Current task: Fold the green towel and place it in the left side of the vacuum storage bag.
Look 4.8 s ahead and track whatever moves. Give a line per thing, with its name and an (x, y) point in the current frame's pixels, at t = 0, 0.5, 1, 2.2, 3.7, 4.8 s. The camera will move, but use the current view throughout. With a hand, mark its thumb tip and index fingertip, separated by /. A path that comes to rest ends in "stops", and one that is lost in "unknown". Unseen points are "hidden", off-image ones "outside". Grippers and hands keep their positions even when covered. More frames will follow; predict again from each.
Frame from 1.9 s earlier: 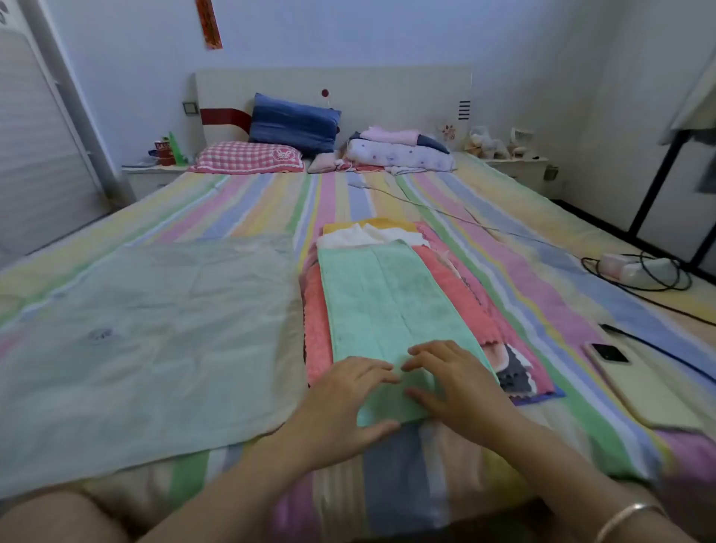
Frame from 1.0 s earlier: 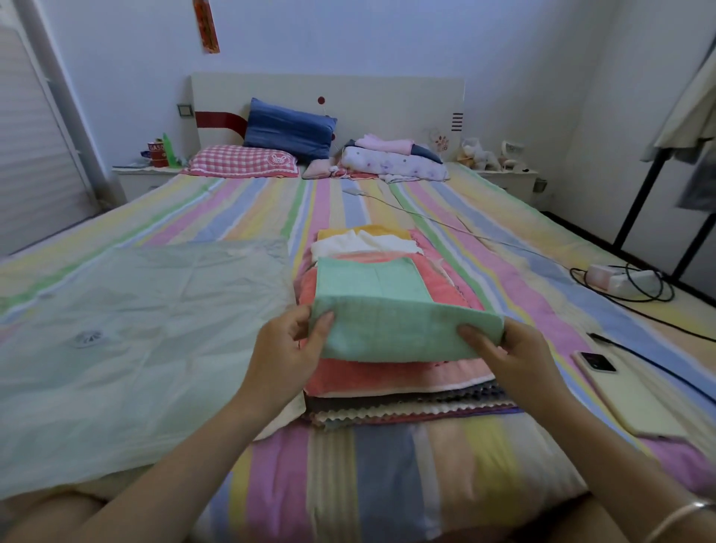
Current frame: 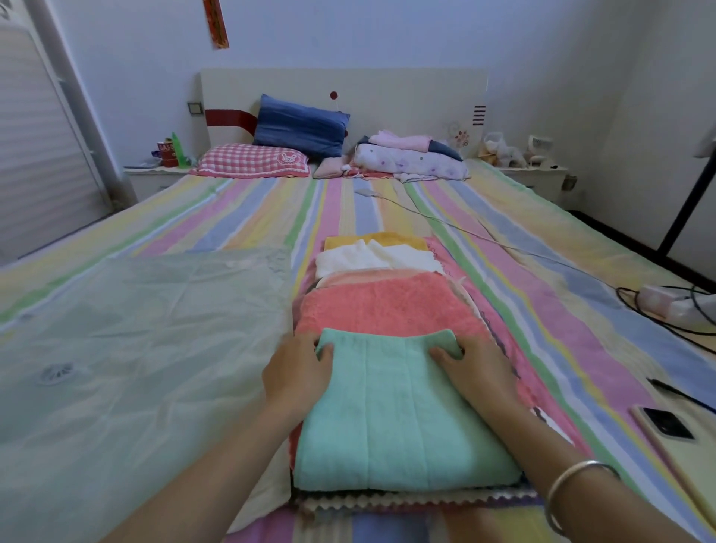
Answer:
mint green towel: (399, 412) (388, 413) (391, 410) (396, 407) (390, 404) (232, 397)
left hand: (328, 339)/(320, 350) (399, 415)/(394, 372) (369, 503)/(384, 431) (332, 371)/(316, 378) (257, 453)/(264, 423) (186, 453)/(151, 456)
right hand: (435, 344)/(454, 363) (394, 418)/(401, 390) (442, 499)/(405, 430) (453, 374)/(462, 355) (383, 449)/(396, 412) (196, 384)/(235, 392)

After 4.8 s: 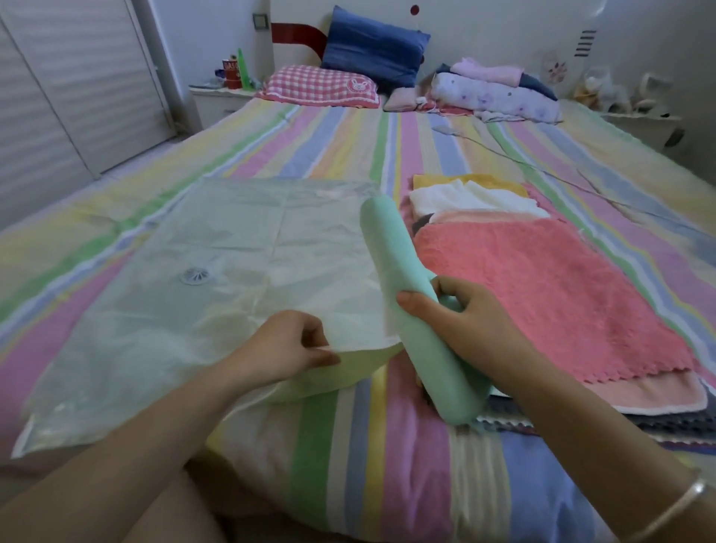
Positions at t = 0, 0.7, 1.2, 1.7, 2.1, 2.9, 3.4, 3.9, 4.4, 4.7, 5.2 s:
mint green towel: (423, 311) (380, 366) (382, 391) (302, 444) (256, 372) (226, 233) (195, 209) (197, 198) (185, 192) (187, 193) (192, 192)
clear vacuum storage bag: (252, 286) (240, 297) (225, 296) (203, 290) (183, 302) (265, 262) (252, 246) (245, 238) (240, 230) (238, 231) (234, 236)
left hand: (340, 358)/(316, 355) (258, 398)/(286, 361) (194, 397)/(193, 395) (153, 319)/(163, 309) (144, 325)/(161, 308) (156, 248)/(154, 230) (149, 206)/(141, 203) (167, 219)/(159, 208) (171, 220)/(160, 210) (171, 220)/(160, 210) (150, 221)/(145, 207)
right hand: (397, 295)/(414, 309) (355, 374)/(389, 372) (361, 398)/(393, 396) (272, 480)/(300, 457) (197, 327)/(233, 345) (229, 232)/(239, 219) (183, 229)/(205, 206) (204, 214)/(208, 207) (196, 206)/(198, 200) (201, 207)/(194, 191) unknown

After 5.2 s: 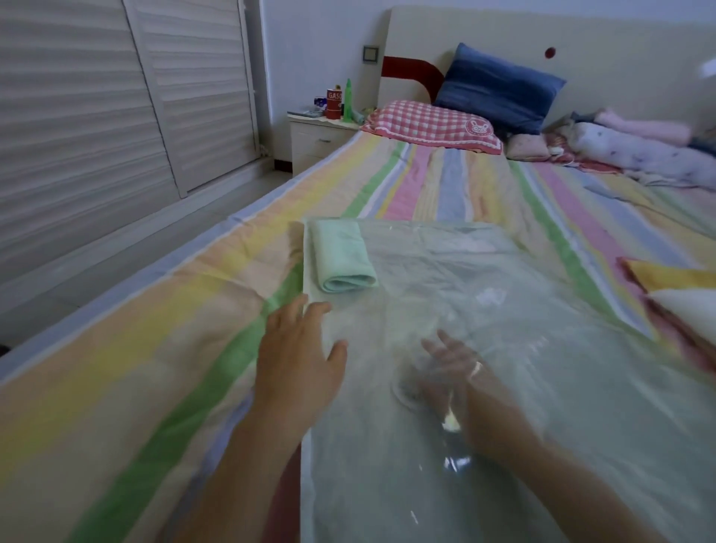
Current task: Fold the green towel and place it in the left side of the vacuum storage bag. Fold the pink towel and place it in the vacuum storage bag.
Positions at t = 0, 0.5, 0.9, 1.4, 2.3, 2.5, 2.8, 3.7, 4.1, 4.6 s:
clear vacuum storage bag: (492, 381) (523, 427) (503, 425) (504, 470) (487, 444) stops
left hand: (346, 329)/(331, 299) outside outside outside outside outside outside outside outside outside

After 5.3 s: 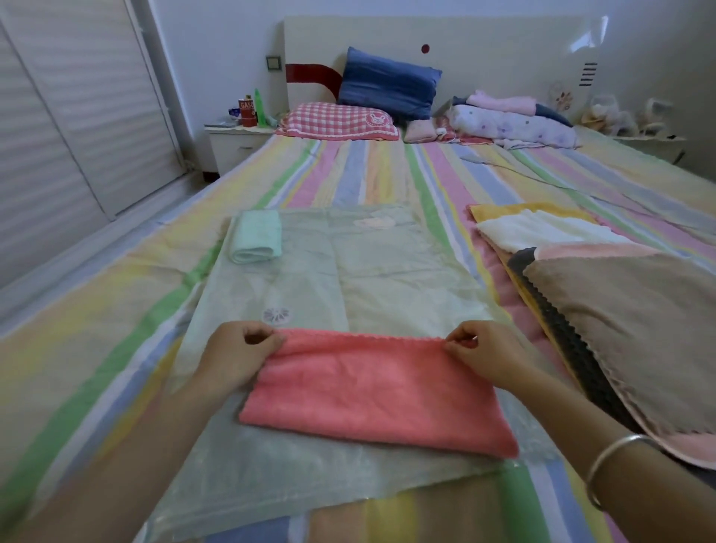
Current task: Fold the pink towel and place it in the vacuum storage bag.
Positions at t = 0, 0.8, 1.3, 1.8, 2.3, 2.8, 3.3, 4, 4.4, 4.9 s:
coral pink towel: (375, 390) (390, 381) (427, 388) (394, 410) (398, 394) (387, 396) (432, 410) (425, 407) (423, 396) (447, 398)
left hand: (284, 337)/(282, 344) (318, 328)/(321, 306) (477, 395)/(452, 345) (355, 350)/(372, 370) (378, 355)/(381, 347) (352, 363)/(338, 341) (430, 429)/(424, 372) (392, 497)/(378, 441) (374, 500)/(375, 448) (380, 510)/(373, 464)
right hand: (445, 342)/(446, 345) (474, 348)/(497, 392) (518, 338)/(512, 360) (358, 359)/(371, 367) (450, 376)/(463, 367) (430, 383)/(457, 368) (491, 419)/(468, 387) (408, 404)/(433, 385) (436, 419)/(441, 400) (448, 417)/(468, 394)

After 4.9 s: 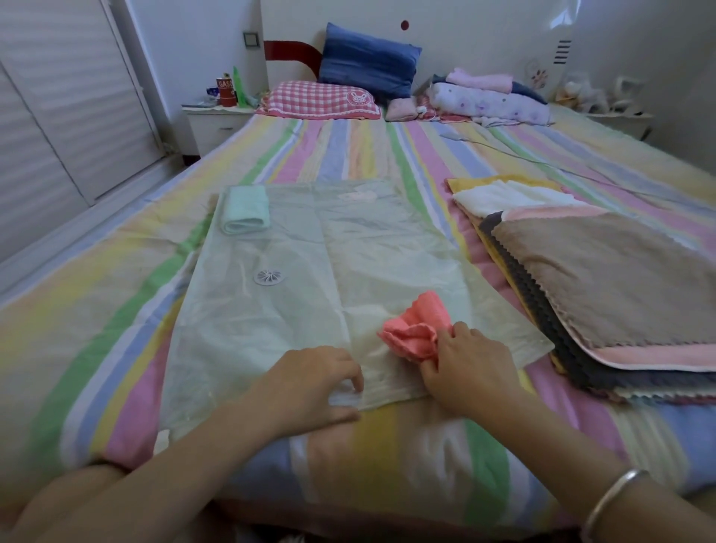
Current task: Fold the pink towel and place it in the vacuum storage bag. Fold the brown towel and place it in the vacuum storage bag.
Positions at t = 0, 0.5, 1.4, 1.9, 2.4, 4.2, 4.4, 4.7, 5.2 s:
clear vacuum storage bag: (329, 282) (330, 285) (347, 273) (330, 259) (327, 257) (331, 258) (343, 264) (343, 264) (335, 267)
coral pink towel: (421, 333) (448, 317) (374, 279) (322, 233) (314, 230) (296, 197) stops
left hand: (364, 415)/(359, 386) (350, 356)/(344, 361) (294, 215)/(320, 225) (210, 207)/(216, 204) (232, 237)/(227, 220) (231, 240)/(227, 223) (240, 226)/(224, 200) unknown
right hand: (421, 345)/(439, 328) (440, 316)/(444, 329) (333, 279)/(327, 282) (292, 220)/(302, 219) (293, 224)/(306, 206) (277, 212)/(291, 219) unknown

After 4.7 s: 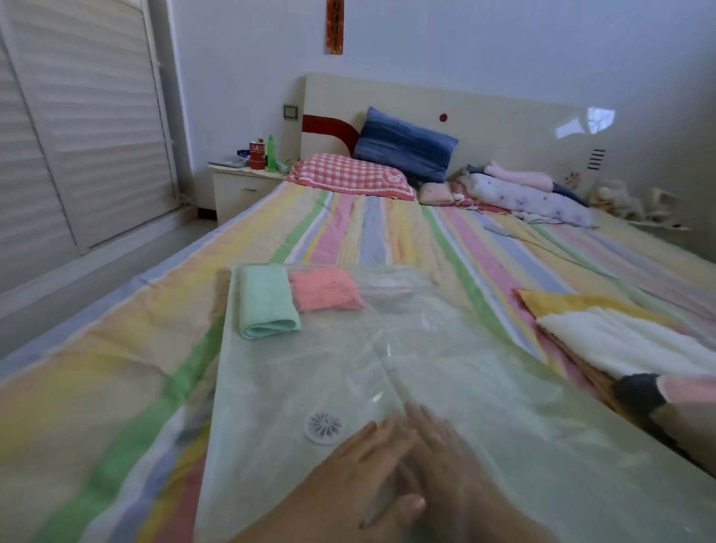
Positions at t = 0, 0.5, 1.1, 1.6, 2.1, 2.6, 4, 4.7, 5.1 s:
clear vacuum storage bag: (392, 409) (390, 418) (402, 462) (435, 512) outside stops
brown towel: (691, 431) (691, 431) (691, 431) outside outside outside (447, 354) outside outside

